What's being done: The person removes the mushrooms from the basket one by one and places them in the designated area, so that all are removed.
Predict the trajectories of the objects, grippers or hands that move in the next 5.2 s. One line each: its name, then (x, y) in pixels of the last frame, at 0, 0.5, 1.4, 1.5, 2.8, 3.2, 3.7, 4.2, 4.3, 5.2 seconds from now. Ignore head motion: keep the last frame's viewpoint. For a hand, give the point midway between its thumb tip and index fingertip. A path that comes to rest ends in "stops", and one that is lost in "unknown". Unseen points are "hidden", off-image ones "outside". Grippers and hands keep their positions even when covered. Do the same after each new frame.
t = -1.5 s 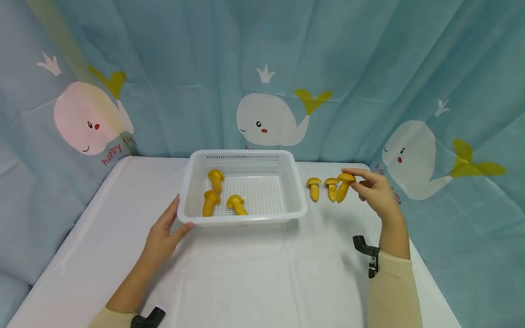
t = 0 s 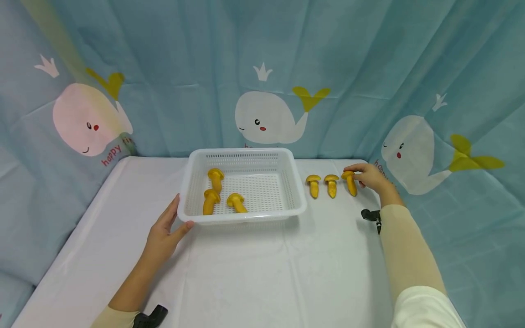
right hand: (345, 173) (345, 173) (346, 170) (347, 167) (306, 156) (279, 161) (251, 170) (231, 178) (230, 179) (227, 191)

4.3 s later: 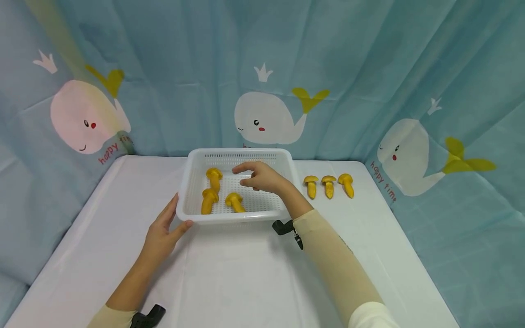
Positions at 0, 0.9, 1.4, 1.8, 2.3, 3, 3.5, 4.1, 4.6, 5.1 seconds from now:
yellow toy mushroom: (235, 202) (235, 202) (236, 202) (236, 202) (236, 196) (237, 184) (249, 181) (280, 181) (310, 188) (319, 200)
right hand: (230, 178) (226, 190) (225, 196) (225, 198) (224, 187) (227, 175) (241, 171) (277, 173) (310, 181) (317, 191)

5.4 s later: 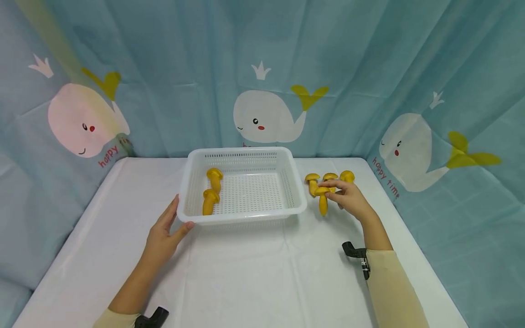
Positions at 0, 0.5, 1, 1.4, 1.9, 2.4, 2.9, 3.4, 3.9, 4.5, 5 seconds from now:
yellow toy mushroom: (322, 201) (323, 204) (322, 205) (320, 208) (320, 209) (314, 211) stops
right hand: (318, 190) (319, 194) (317, 195) (314, 197) (314, 198) (316, 196) (315, 180) (280, 155) (233, 155) (205, 175) (204, 187)

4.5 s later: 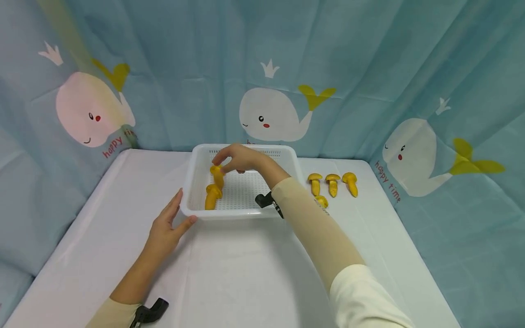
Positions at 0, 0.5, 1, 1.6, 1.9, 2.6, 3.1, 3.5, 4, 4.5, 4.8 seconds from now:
yellow toy mushroom: (212, 197) (212, 197) (211, 197) (215, 196) (214, 195) (218, 183) (223, 175) (238, 173) (262, 173) (294, 175) (314, 180)
right hand: (210, 170) (207, 183) (206, 190) (204, 189) (203, 188) (205, 174) (213, 164) (228, 161) (255, 160) (289, 162) (310, 168)

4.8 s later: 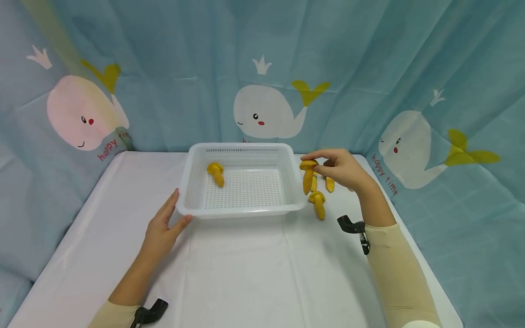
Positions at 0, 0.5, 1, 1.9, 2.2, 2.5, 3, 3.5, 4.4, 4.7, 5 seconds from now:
yellow toy mushroom: (308, 177) (330, 187) (336, 196) (339, 205) stops
right hand: (305, 164) (328, 175) (334, 185) (335, 195) (334, 195) (334, 195) (331, 194) (330, 193) (333, 192) (332, 192) (333, 187)

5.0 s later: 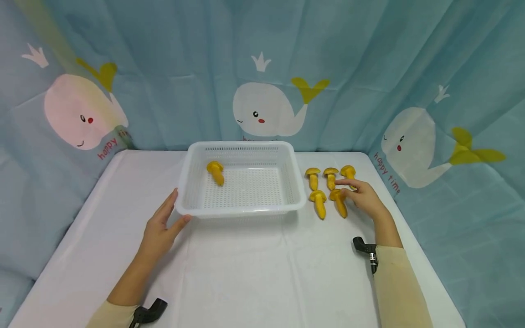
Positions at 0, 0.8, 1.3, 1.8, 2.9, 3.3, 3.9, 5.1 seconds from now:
right hand: (334, 187) (313, 145) (281, 129) (242, 133) (208, 159) (207, 164) stops

